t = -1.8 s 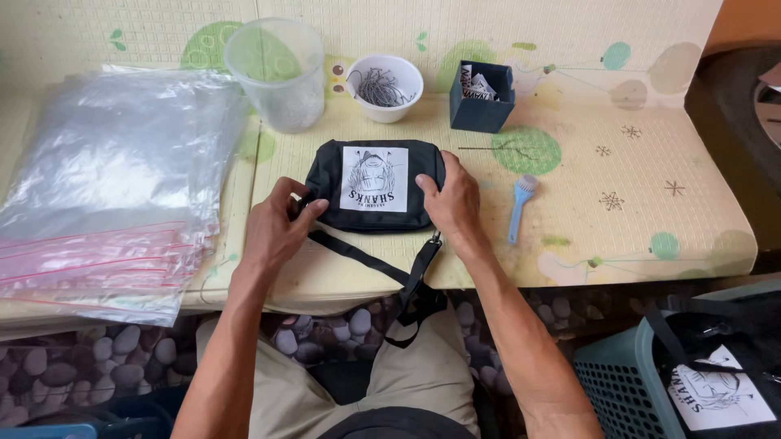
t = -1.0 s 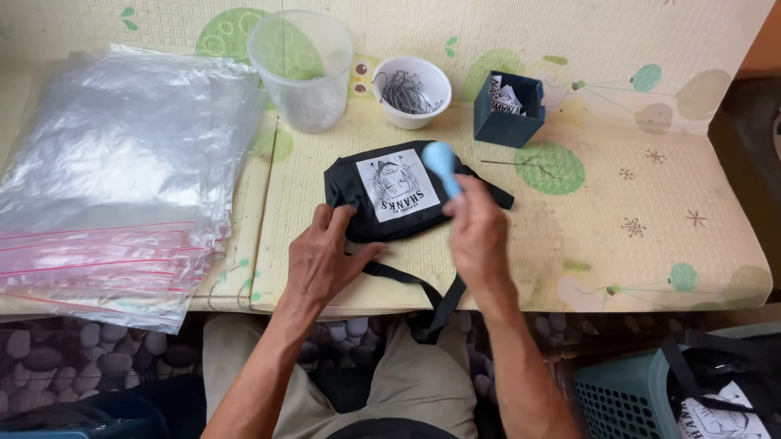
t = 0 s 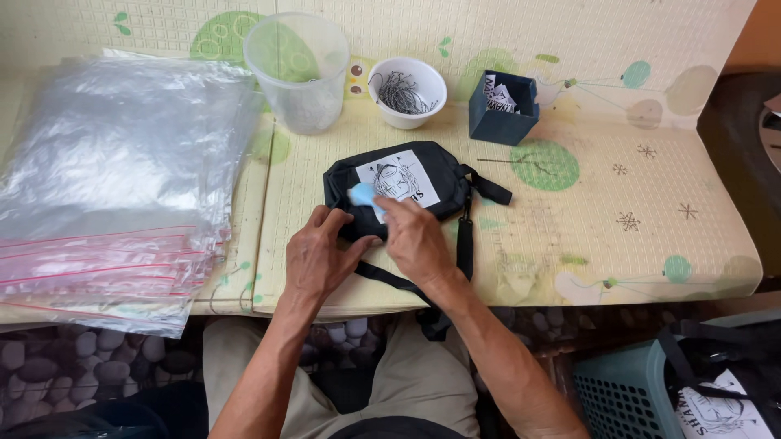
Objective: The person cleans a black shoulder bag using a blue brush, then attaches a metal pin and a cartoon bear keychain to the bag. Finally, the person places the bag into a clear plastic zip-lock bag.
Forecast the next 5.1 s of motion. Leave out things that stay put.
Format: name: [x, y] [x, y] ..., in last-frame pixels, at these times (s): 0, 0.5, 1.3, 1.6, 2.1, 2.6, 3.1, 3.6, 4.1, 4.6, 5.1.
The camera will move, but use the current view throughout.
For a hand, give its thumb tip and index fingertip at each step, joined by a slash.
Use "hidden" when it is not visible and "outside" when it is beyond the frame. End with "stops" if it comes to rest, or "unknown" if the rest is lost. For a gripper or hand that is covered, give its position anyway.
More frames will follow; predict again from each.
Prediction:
light blue brush: [377, 204] [390, 235] [353, 177] [382, 235] [382, 169] [377, 169] [388, 163] [365, 176] [473, 153] [500, 159] [478, 174]
left hand: [376, 240]/[349, 222] [376, 240]/[349, 220] [370, 240]/[332, 212] [372, 246]/[332, 214] [371, 230]/[332, 216] [372, 210]/[335, 193] [365, 196]/[359, 192] [368, 210]/[360, 194] [370, 193]/[350, 182] [439, 167]/[448, 150] [434, 165]/[435, 170]
right hand: [387, 217]/[372, 200] [402, 253]/[385, 229] [367, 194]/[353, 169] [405, 249]/[370, 227] [395, 187]/[383, 161] [388, 181]/[379, 158] [397, 181]/[389, 159] [386, 178]/[369, 171] [477, 174]/[479, 146] [508, 175]/[503, 153] [492, 188]/[478, 176]

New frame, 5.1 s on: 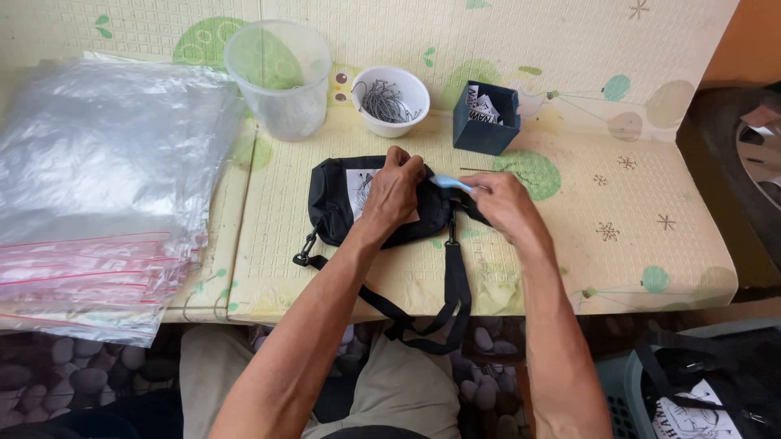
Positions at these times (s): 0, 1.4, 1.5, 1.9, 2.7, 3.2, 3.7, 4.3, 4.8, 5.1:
light blue brush: [459, 185] [444, 193] [453, 228] [455, 177] [354, 209] [354, 251] [451, 233] [479, 204] [490, 213] [473, 204]
left hand: [416, 175]/[417, 180] [405, 172]/[430, 163] [403, 172]/[429, 161] [343, 186]/[322, 163] [313, 202]/[305, 190] [315, 204]/[323, 199] [316, 204]/[329, 198] [316, 203]/[329, 198] [319, 204]/[330, 198] [323, 204]/[331, 197]
right hand: [473, 199]/[459, 187] [453, 206]/[437, 193] [465, 240]/[445, 227] [462, 196]/[456, 170] [363, 228]/[349, 207] [372, 272]/[353, 251] [459, 254]/[451, 232] [485, 226]/[484, 198] [466, 222]/[477, 229] [463, 214]/[481, 203]

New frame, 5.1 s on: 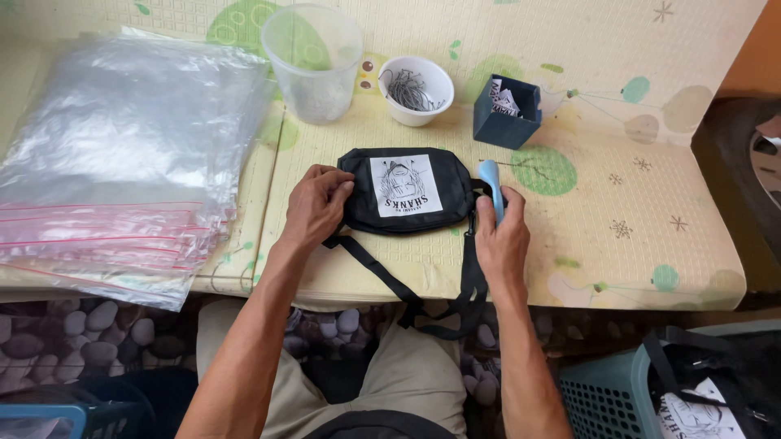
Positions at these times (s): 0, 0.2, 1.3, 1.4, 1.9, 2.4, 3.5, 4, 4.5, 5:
black shoulder bag: [404, 190] [404, 190] [404, 190] [403, 190] [402, 186] [402, 190] [503, 155] [402, 188] stops
light blue brush: [494, 190] [400, 217] [430, 255] [488, 222] [496, 220] [521, 237] [550, 251] [496, 199] [399, 232] [363, 227]
left hand: [347, 184]/[355, 178] [338, 184]/[349, 178] [387, 196]/[373, 175] [431, 228]/[422, 200] [433, 216]/[427, 214] [454, 230]/[434, 212] [499, 149]/[508, 138] [347, 208]/[311, 181] [360, 230]/[345, 203] [359, 230]/[320, 203]
right hand: [484, 199]/[501, 190] [412, 232]/[398, 210] [442, 270]/[424, 253] [501, 240]/[491, 220] [505, 237]/[494, 217] [532, 254]/[522, 236] [552, 258]/[541, 259] [495, 207]/[491, 213] [415, 244]/[401, 225] [375, 239]/[360, 218]

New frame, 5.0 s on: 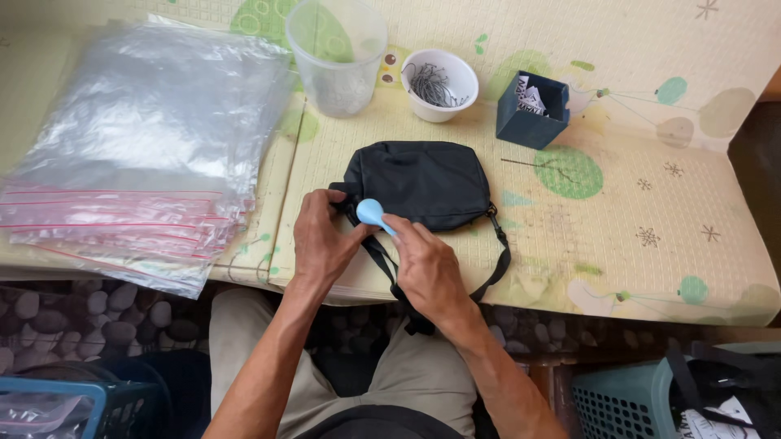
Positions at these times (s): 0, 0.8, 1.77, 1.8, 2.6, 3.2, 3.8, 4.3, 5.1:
light blue brush: [383, 224] [461, 144] [471, 197] [446, 198] [501, 188] [517, 217] [377, 149] [369, 155] [533, 216]
left hand: [378, 227]/[340, 198] [378, 222]/[362, 199] [378, 224]/[362, 199] [378, 224]/[363, 198] [380, 224]/[363, 201] [391, 223]/[366, 206] [389, 222]/[363, 207] [389, 226]/[348, 201] [390, 225]/[357, 190]
right hand: [395, 237]/[381, 216] [467, 159]/[464, 139] [472, 216]/[470, 188] [455, 217]/[450, 188] [506, 205]/[502, 183] [536, 229]/[516, 214] [383, 146]/[373, 137] [382, 155]/[370, 146] [536, 233]/[535, 210]

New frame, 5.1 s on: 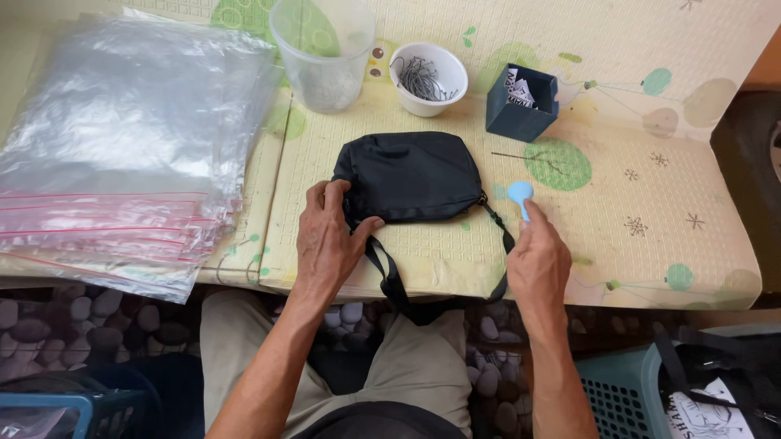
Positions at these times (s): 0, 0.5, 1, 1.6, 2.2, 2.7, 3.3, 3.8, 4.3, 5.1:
light blue brush: [525, 209] [497, 221] [471, 213] [432, 223] [455, 212] [521, 193] [502, 177] [489, 197] [481, 211] [478, 205]
left hand: [382, 221]/[348, 187] [388, 205]/[377, 212] [384, 180]/[368, 193] [386, 180]/[375, 196] [394, 185]/[385, 199] [393, 187]/[387, 199] [405, 222]/[391, 202] [408, 198]/[386, 205] stops
right hand: [528, 226]/[526, 203] [507, 248]/[501, 223] [478, 228]/[469, 204] [453, 244]/[439, 223] [463, 223]/[467, 232] [501, 205]/[502, 206] [491, 201]/[504, 209] [490, 215]/[490, 233] [489, 220]/[482, 235] [487, 211]/[492, 222]

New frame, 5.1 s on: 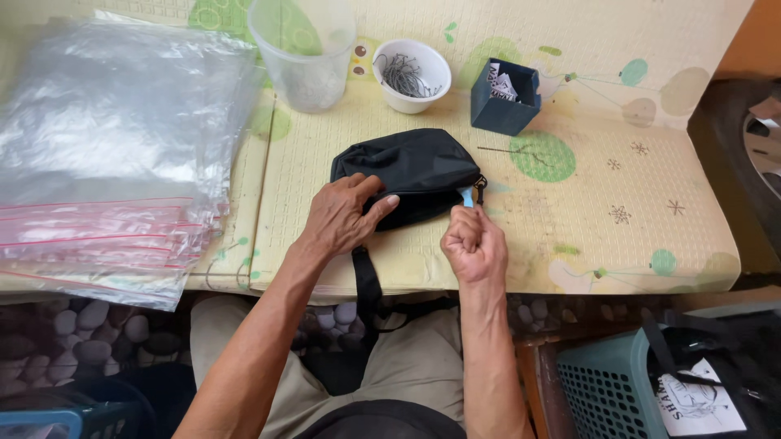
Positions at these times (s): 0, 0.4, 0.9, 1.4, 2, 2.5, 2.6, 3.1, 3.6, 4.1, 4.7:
black shoulder bag: [405, 177] [404, 176] [407, 180] [405, 182] [406, 183] [404, 184] [406, 182] [409, 181] [406, 180] [405, 182] [478, 117]
light blue brush: [467, 200] [377, 231] [384, 243] [492, 221] [378, 245] [363, 267] [373, 245] [522, 222] [514, 214] [545, 222] [566, 219]
left hand: [394, 198]/[376, 200] [372, 178]/[391, 184] [366, 173]/[391, 181] [359, 172]/[383, 172] [343, 161]/[376, 167] [346, 160]/[376, 168] [345, 160]/[377, 168] [439, 201]/[415, 186] [446, 217]/[429, 202] [471, 215]/[464, 172] [484, 120]/[489, 102]
right hand: [477, 206]/[481, 216] [380, 239]/[371, 260] [388, 254]/[394, 276] [498, 247]/[482, 267] [389, 262]/[376, 237] [381, 278]/[361, 259] [386, 264]/[370, 236] [528, 238]/[523, 215] [517, 223]/[504, 206] [540, 233]/[547, 223] [560, 231]/[560, 232]

